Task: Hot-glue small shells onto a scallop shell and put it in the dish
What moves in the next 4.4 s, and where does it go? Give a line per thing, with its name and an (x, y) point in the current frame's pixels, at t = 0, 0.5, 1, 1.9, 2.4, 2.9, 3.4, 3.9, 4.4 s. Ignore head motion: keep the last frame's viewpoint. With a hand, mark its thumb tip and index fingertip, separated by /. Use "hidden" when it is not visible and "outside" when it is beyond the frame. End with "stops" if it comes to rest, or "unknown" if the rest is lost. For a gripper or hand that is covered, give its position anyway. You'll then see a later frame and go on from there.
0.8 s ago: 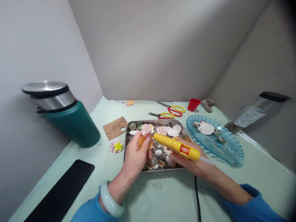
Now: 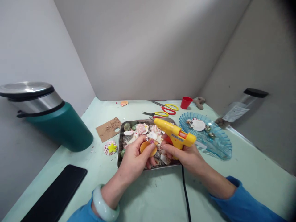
yellow hot glue gun: (176, 134) (176, 137) (176, 138) (176, 136) (173, 143) (169, 145) (168, 145) stops
orange scallop shell with small shells attached: (148, 148) (151, 151) (151, 152) (150, 150) (139, 141) (141, 143) (138, 142) stops
left hand: (156, 143)/(153, 148) (156, 144)/(155, 153) (156, 143)/(154, 152) (155, 144)/(154, 151) (144, 134)/(143, 138) (147, 135)/(144, 137) (143, 134)/(140, 136) (140, 132)/(138, 136) (141, 133)/(140, 136)
right hand: (162, 144)/(162, 142) (162, 147)/(161, 145) (161, 148)/(162, 147) (162, 147)/(161, 145) (163, 152)/(163, 152) (161, 154)/(165, 156) stops

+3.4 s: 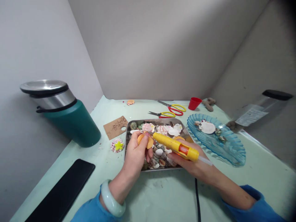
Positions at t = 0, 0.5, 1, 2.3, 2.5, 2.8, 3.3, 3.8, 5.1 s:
yellow hot glue gun: (176, 146) (177, 146) (175, 148) (175, 149) (177, 148) (178, 147) (176, 151) (177, 151) (182, 135)
orange scallop shell with small shells attached: (146, 141) (144, 140) (145, 141) (146, 142) (145, 140) (144, 139) (142, 140) (142, 140) (154, 144)
left hand: (150, 133)/(148, 136) (148, 132)/(145, 135) (149, 133)/(147, 136) (148, 134)/(147, 136) (148, 133)/(146, 134) (149, 133)/(146, 134) (146, 132)/(144, 134) (146, 133)/(144, 133) (162, 141)/(158, 141)
right hand: (168, 154)/(175, 156) (169, 153)/(173, 156) (167, 154)/(173, 156) (168, 155)/(173, 157) (169, 153)/(172, 154) (169, 153)/(172, 153) (169, 156)/(171, 155) (169, 156)/(172, 154) (167, 141)/(167, 139)

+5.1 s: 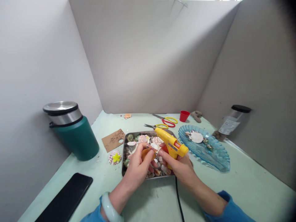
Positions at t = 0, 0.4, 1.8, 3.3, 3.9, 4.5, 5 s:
yellow hot glue gun: (172, 144) (172, 144) (181, 143) (172, 156) (172, 156) (171, 158) (170, 160)
orange scallop shell with small shells attached: (148, 153) (148, 156) (144, 152) (139, 147) (142, 149) hidden hidden
left hand: (154, 149)/(152, 150) (153, 149)/(151, 153) (150, 146)/(147, 148) (142, 143)/(142, 142) (146, 145)/(144, 145) unknown
right hand: (159, 150)/(160, 148) (159, 151)/(160, 149) (167, 149)/(166, 148) (163, 161)/(164, 162) (162, 161)/(165, 163) stops

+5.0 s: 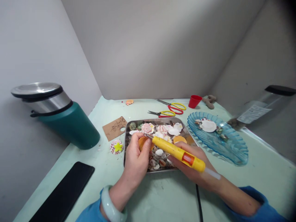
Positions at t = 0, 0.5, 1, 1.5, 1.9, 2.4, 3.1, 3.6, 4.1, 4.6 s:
orange scallop shell with small shells attached: hidden (145, 144) (145, 144) (144, 144) (139, 141) (141, 142) (141, 143) (143, 144) (145, 144) (141, 143)

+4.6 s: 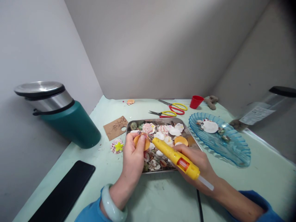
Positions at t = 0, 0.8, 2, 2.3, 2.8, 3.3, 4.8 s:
yellow hot glue gun: (176, 157) (176, 158) (176, 158) (176, 158) (177, 157) (177, 157) (163, 146)
left hand: (145, 135)/(142, 137) (149, 136)/(145, 140) (146, 136)/(142, 136) (148, 136)/(144, 136) (150, 138)/(146, 135) (147, 136)/(140, 134) (152, 139)/(148, 135)
right hand: (174, 160)/(172, 156) (173, 159)/(172, 157) (174, 159)/(173, 156) (173, 159)/(172, 156) (173, 159)/(172, 157) (172, 159)/(173, 156) (167, 147)/(165, 144)

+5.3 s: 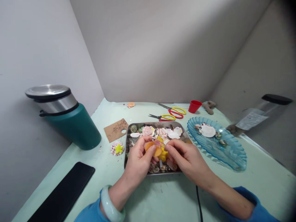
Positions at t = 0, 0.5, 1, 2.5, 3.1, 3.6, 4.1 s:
orange scallop shell with small shells attached: (153, 149) (155, 150) (156, 150) (156, 152) (158, 154) (158, 155) (161, 153)

